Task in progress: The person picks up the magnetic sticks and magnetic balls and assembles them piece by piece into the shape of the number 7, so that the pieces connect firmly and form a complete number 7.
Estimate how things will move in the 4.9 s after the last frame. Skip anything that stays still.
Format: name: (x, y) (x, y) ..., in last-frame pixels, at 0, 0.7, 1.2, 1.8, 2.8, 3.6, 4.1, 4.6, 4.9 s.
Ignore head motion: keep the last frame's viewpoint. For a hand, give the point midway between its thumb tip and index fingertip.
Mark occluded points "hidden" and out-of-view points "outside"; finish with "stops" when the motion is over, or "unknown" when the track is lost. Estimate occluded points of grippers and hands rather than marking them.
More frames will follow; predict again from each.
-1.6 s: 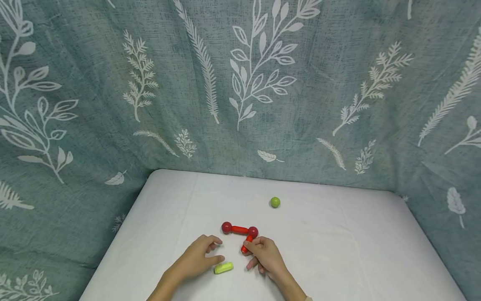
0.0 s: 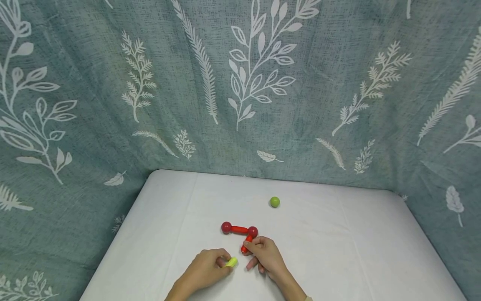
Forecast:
yellow-green magnetic stick: (230, 263) (238, 262) stops
green magnetic ball: (274, 202) (274, 202) (274, 202) (274, 202) (274, 202) (273, 201) (262, 203) (249, 230) (238, 253)
left hand: (238, 261) (246, 259) (246, 259) (244, 246) (277, 198) (278, 199) (268, 203) (255, 228) (246, 250)

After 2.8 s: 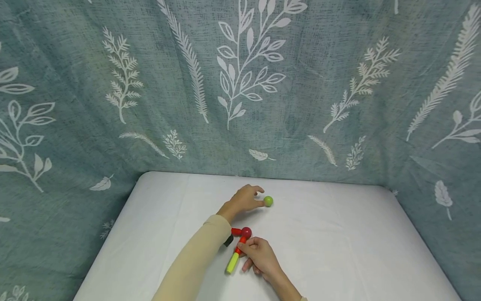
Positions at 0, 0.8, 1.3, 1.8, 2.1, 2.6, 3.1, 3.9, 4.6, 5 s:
yellow-green magnetic stick: (232, 263) (232, 263) (232, 263) (232, 263) (232, 263) (232, 263) (232, 263) (232, 263) (232, 263) (243, 257)
green magnetic ball: (268, 201) (266, 200) (255, 203) (242, 230) (231, 255) (223, 281) (224, 278) (225, 279) (225, 279) (236, 273)
left hand: (270, 197) (271, 198) (261, 202) (248, 228) (239, 251) (231, 278) (231, 276) (225, 249) (226, 227) (235, 222)
right hand: (246, 242) (246, 242) (245, 241) (245, 242) (246, 242) (245, 242) (246, 242) (245, 241) (245, 242) (255, 235)

